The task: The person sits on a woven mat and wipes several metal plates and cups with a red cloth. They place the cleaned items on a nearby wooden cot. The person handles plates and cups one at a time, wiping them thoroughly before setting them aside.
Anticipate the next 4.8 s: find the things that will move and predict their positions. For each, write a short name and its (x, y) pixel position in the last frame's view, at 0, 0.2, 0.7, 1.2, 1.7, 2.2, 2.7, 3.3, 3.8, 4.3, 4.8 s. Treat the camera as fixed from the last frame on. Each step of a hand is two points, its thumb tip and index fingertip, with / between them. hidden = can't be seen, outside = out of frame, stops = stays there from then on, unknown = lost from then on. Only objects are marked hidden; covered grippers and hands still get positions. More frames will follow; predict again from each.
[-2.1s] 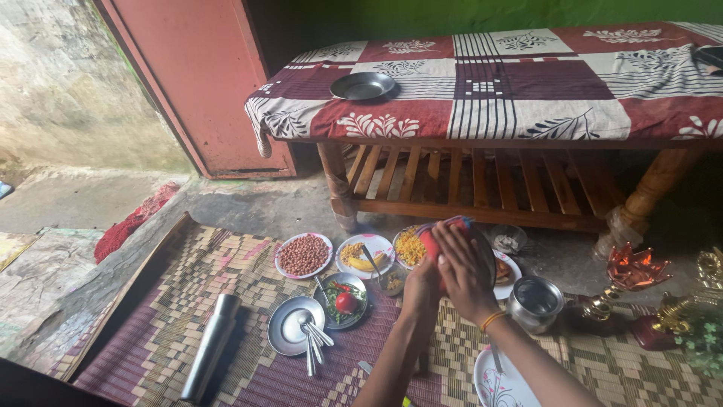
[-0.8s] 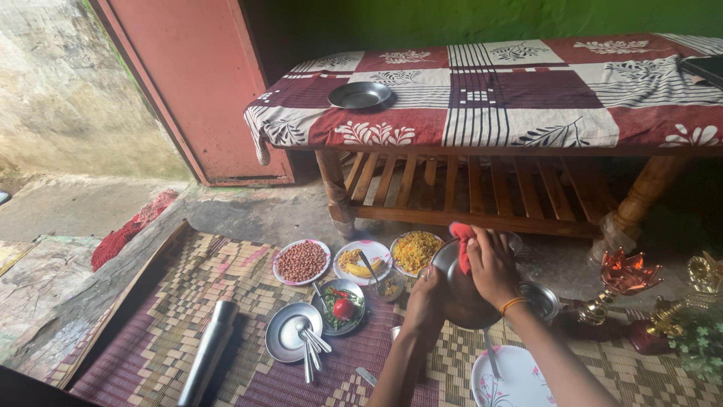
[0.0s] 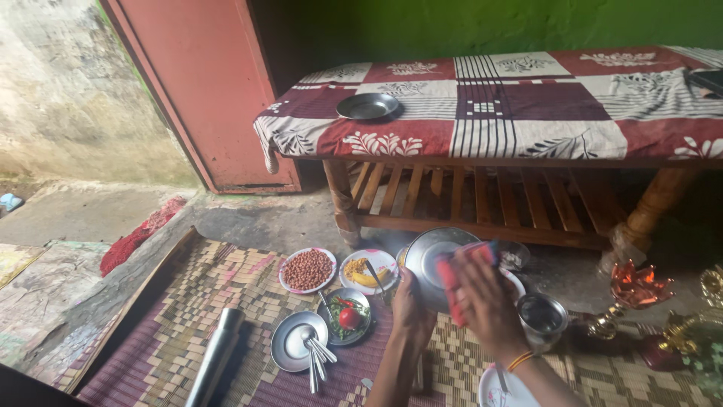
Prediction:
round steel plate: (441, 267) (441, 262) (461, 289) (455, 243) (454, 139) (434, 109) stops
red cloth: (458, 277) (476, 246) (454, 244) (503, 246) (504, 129) (469, 110) (464, 116) (453, 152) (422, 288) (433, 350) (430, 345)
left hand: (401, 268)/(430, 259) (396, 255)/(422, 252) (431, 262)/(442, 263) (417, 224)/(426, 228) (408, 148)/(418, 135) (397, 111)/(405, 116) (400, 110)/(401, 116) (425, 170)/(425, 155) (401, 331)/(394, 301) (414, 353)/(407, 329) (410, 350)/(408, 349)
right hand: (461, 291)/(458, 258) (483, 249)/(479, 224) (464, 244)/(452, 234) (504, 240)/(491, 227) (506, 149)/(495, 130) (470, 122)/(456, 115) (466, 126)/(449, 118) (466, 149)/(464, 131) (428, 288)/(432, 273) (438, 351)/(438, 331) (435, 345)/(436, 326)

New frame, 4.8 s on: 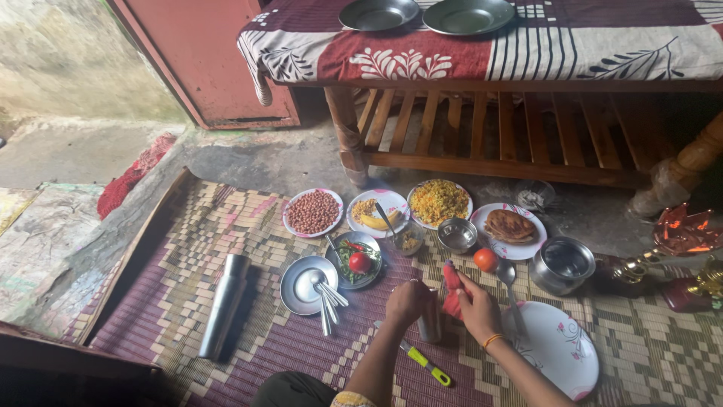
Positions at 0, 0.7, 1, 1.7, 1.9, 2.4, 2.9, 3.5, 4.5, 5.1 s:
red cloth: (452, 289) (464, 250) (491, 254) (453, 243) (464, 243) (488, 254) (452, 256) (478, 272) (479, 283) (473, 317)
steel tumbler: (429, 319) (457, 264) (481, 275) (471, 269) (468, 267) (490, 286) (485, 294) (479, 303) (479, 303) (457, 307)
left hand: (431, 294)/(428, 293) (447, 242)/(452, 232) (444, 244)/(455, 241) (444, 239)/(458, 242) (444, 239)/(457, 239) (440, 239)/(459, 242) (434, 225)/(451, 256) (421, 237)/(450, 256) (432, 232)/(450, 262) (438, 246)/(436, 252)
right hand: (458, 290)/(458, 271) (464, 278)/(468, 221) (477, 293)/(471, 244) (456, 270)/(462, 229) (472, 247)/(469, 220) (489, 240)/(472, 245) (454, 271)/(460, 234) (480, 254)/(465, 258) (485, 265)/(467, 264) (480, 299)/(471, 290)

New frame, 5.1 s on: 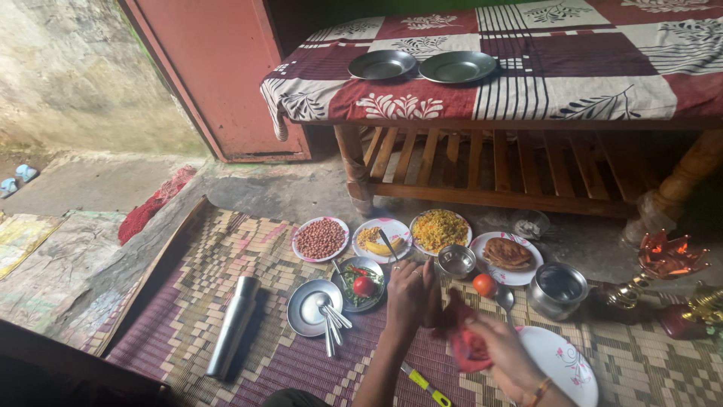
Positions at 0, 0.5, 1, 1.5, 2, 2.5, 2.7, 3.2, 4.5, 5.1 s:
red cloth: (467, 337) (477, 288) (503, 282) (450, 315) (454, 322) (447, 318) (444, 317) (437, 314) (444, 320) (435, 315)
steel tumbler: (432, 301) (450, 312) (463, 293) (447, 305) (449, 306) (455, 313) (454, 310) (446, 300) (442, 302) (440, 301)
left hand: (429, 265)/(429, 272) (446, 259)/(457, 286) (414, 267)/(426, 269) (425, 280)/(427, 274) (425, 278)/(430, 273) (446, 280)/(446, 273) (439, 278)/(438, 269) (424, 269)/(428, 272) (428, 270)/(439, 274) (418, 271)/(425, 273)
right hand: (472, 320)/(465, 311) (460, 295)/(462, 277) (483, 289)/(494, 279) (448, 342)/(450, 311) (458, 349)/(454, 317) (460, 350)/(452, 332) (452, 346)/(457, 333) (443, 359)/(443, 322) (452, 341)/(445, 318) (441, 327)/(441, 309)

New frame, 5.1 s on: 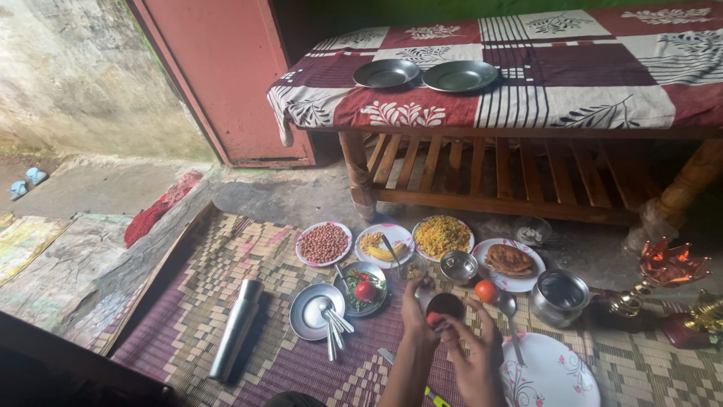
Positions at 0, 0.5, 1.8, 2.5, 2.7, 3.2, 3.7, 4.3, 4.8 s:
red cloth: (436, 320) (461, 334) (489, 297) (477, 294) (478, 280) (475, 282) (531, 243) (654, 118) (621, 118)
steel tumbler: (441, 306) (448, 319) (451, 299) (433, 294) (434, 285) (430, 255) (522, 186) (649, 59) (598, 69)
left hand: (419, 276)/(426, 278) (427, 284)/(436, 289) (409, 266)/(429, 265) (402, 266)/(417, 266) (406, 269)/(422, 268) (404, 253)/(426, 246) (476, 180)/(515, 175) (617, 117)/(602, 88) (578, 123)/(562, 89)
right hand: (442, 332)/(442, 314) (488, 345)/(463, 333) (492, 332)/(491, 317) (515, 325)/(501, 304) (532, 310)/(533, 295) (527, 295)/(527, 276) (503, 206)/(512, 196) (625, 76)/(640, 82) (584, 86)/(610, 97)

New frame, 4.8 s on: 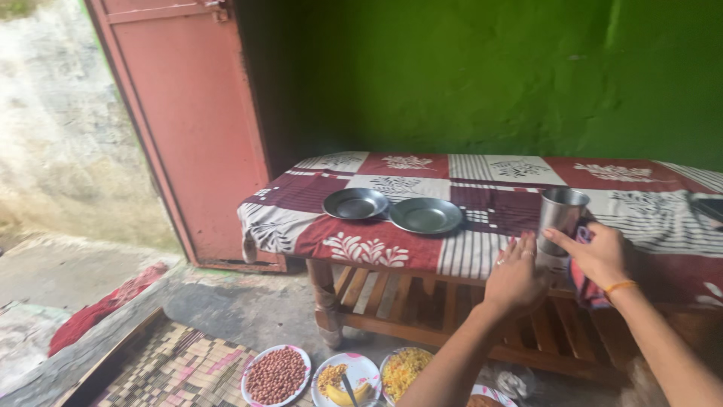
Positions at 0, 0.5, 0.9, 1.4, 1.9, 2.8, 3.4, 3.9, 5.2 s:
red cloth: (587, 274) (584, 277) (585, 273) (535, 347) outside outside outside outside hidden
left hand: (545, 275)/(527, 236) (541, 284)/(533, 247) (547, 294)/(532, 251) (481, 388)/(462, 338) outside outside outside/(194, 395) outside outside
right hand: (548, 236)/(575, 249) (544, 250)/(577, 248) (554, 254)/(587, 238) (529, 336)/(557, 320) outside/(402, 397) outside outside outside outside

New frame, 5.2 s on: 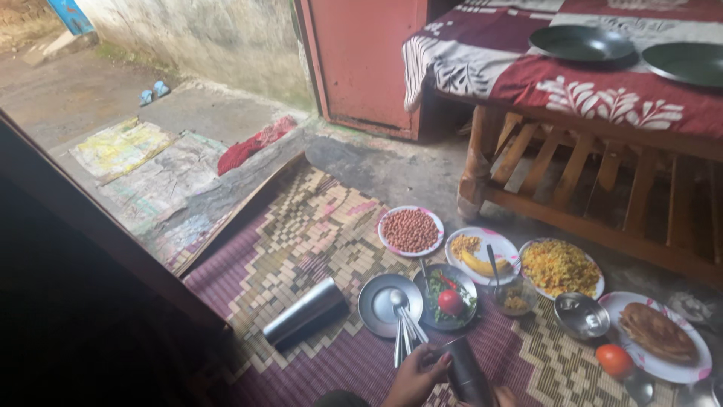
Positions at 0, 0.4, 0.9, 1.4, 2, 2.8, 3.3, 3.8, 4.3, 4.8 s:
red cloth: hidden hidden hidden (607, 406) (504, 348) (517, 343) (505, 339) (520, 349) (527, 340) (509, 318)
steel tumbler: (463, 364) (475, 380) (479, 362) (490, 392) (499, 375) (508, 368) (497, 374) (508, 371) (515, 360) (501, 338)
steel tumbler: (477, 391) outside outside outside stops
left hand: (444, 357)/(442, 353) (461, 371)/(450, 366) (458, 351)/(453, 349) (491, 381)/(480, 385) (493, 352)/(497, 360) (485, 339)/(490, 351) (491, 340)/(500, 354) (485, 338)/(492, 355) (498, 331)/(499, 340) (483, 314)/(494, 329)
right hand: (465, 384)/(456, 366) (482, 399)/(468, 398) outside/(539, 405) (592, 405)/(629, 385) (501, 387)/(502, 353) (493, 389)/(522, 331) outside/(505, 336) (489, 395)/(523, 331) (499, 382)/(535, 321) (489, 359)/(519, 302)

